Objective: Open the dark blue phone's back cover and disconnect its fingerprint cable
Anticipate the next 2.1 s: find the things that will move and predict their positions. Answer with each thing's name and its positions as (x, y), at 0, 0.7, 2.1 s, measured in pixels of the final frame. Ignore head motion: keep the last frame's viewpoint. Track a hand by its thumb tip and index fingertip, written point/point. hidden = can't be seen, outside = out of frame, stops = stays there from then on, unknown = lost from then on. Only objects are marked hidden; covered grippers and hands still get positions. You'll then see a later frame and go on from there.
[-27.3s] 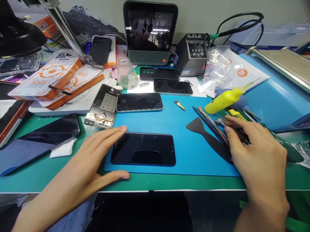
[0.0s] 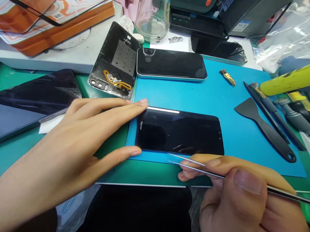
metal tweezers: (240, 180) (236, 179) (214, 179)
right hand: (231, 159)/(205, 164) (236, 183)/(221, 168) (211, 160)/(195, 162)

